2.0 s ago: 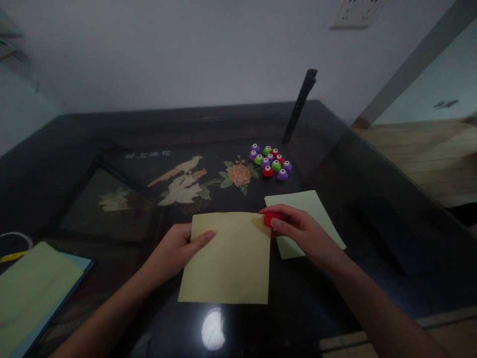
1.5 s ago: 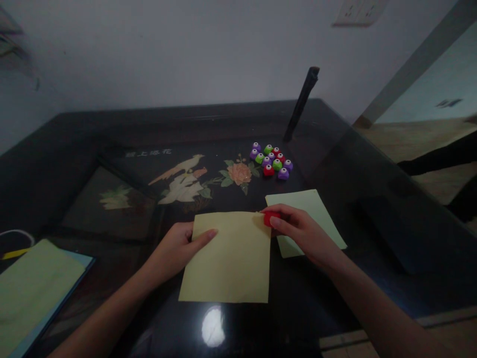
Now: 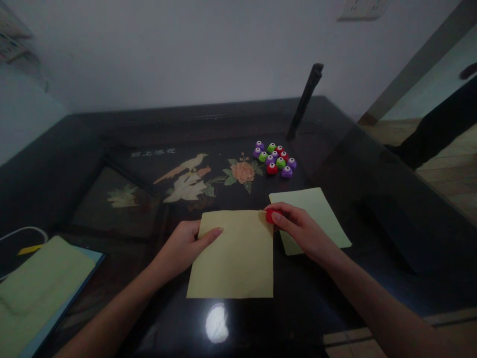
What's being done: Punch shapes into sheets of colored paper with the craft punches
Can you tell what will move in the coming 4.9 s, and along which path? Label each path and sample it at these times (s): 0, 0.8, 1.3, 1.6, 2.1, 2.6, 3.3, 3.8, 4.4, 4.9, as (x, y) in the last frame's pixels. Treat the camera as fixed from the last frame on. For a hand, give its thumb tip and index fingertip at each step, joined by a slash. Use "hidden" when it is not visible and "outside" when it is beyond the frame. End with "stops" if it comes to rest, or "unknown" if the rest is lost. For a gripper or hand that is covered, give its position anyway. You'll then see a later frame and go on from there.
yellow paper sheet: (234, 253) (232, 251) (228, 249) (228, 249) (230, 249) (226, 245) (223, 243) (223, 240) (226, 230) (222, 258)
red craft punch: (271, 215) (272, 215) (269, 215) (270, 213) (272, 210) (274, 209) (284, 213) (286, 203) (294, 207) (326, 230)
left hand: (223, 230)/(221, 242) (221, 230)/(217, 244) (218, 228)/(214, 243) (218, 228)/(213, 243) (217, 229)/(216, 241) (214, 227)/(211, 241) (211, 225)/(208, 239) (212, 222)/(209, 233) (204, 221)/(205, 229) (202, 259)/(219, 240)
right hand: (267, 214)/(261, 215) (267, 217)/(262, 214) (268, 213)/(259, 209) (271, 209)/(260, 207) (270, 212)/(263, 205) (276, 206)/(266, 202) (278, 206)/(275, 208) (277, 207)/(277, 201) (281, 210)/(280, 209) (289, 222)/(297, 226)

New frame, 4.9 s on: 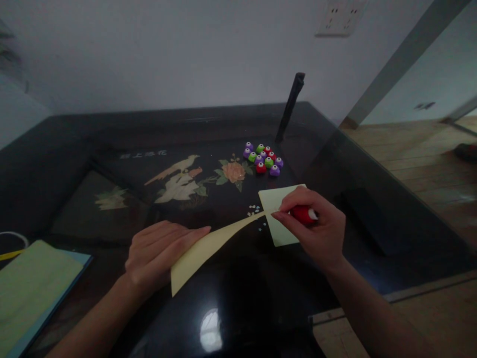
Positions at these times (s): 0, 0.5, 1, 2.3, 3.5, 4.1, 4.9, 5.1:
yellow paper sheet: (212, 244) (218, 249) (226, 302) (227, 304) (234, 307) (219, 299) (217, 290) (230, 277)
red craft punch: (303, 214) (307, 217) (299, 223) hidden hidden hidden (290, 269) (295, 230)
left hand: (195, 247)/(210, 229) (198, 251)/(217, 233) (146, 268)/(218, 252) (258, 260)/(267, 259) (268, 257)/(275, 261) (248, 213)/(248, 213) (250, 208)/(253, 207) (257, 205)/(258, 206)
right hand: (273, 210)/(279, 213) (275, 216)/(282, 215) (271, 229)/(277, 231) (272, 251)/(272, 258) (274, 251)/(268, 258) (272, 269)/(267, 271) (259, 270)/(258, 278) (266, 232)/(270, 235)

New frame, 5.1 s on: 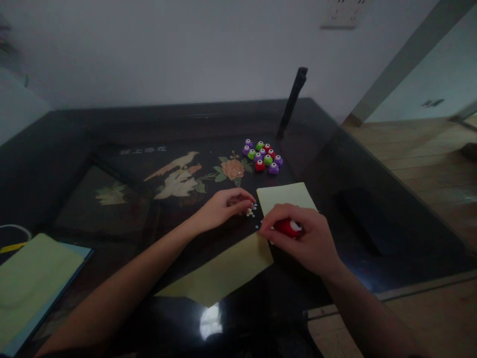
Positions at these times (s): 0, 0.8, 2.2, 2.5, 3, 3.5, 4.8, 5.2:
yellow paper sheet: (222, 272) (245, 236) (239, 227) (274, 225) (295, 208) (292, 211) stops
red craft punch: (289, 228) (288, 194) (254, 168) stops
left hand: (253, 203)/(255, 204) (224, 207)/(231, 211) (209, 194)/(215, 192) (241, 198)/(248, 196) (266, 255)/(274, 248) (257, 238)/(263, 228) (257, 228)/(257, 220) (254, 217)/(254, 215)
right hand: (259, 230)/(263, 232) (267, 197)/(272, 200) (256, 170)/(250, 163) (285, 201)/(279, 185) (309, 196)/(311, 185) (303, 200)/(304, 185) stops

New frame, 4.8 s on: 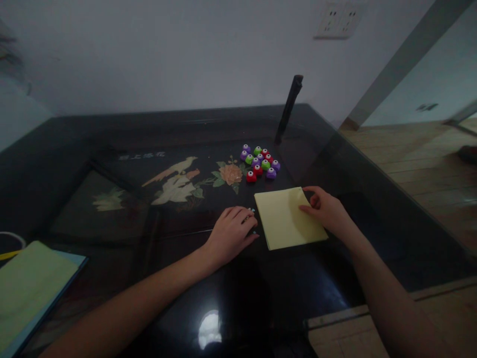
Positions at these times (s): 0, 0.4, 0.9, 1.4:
left hand: (255, 234)/(255, 226) (252, 223)/(251, 220) (242, 238)/(245, 236) (222, 349)/(213, 336)
right hand: (302, 206)/(302, 192) (302, 203)/(302, 193) (284, 208)/(285, 212) (233, 346)/(244, 321)

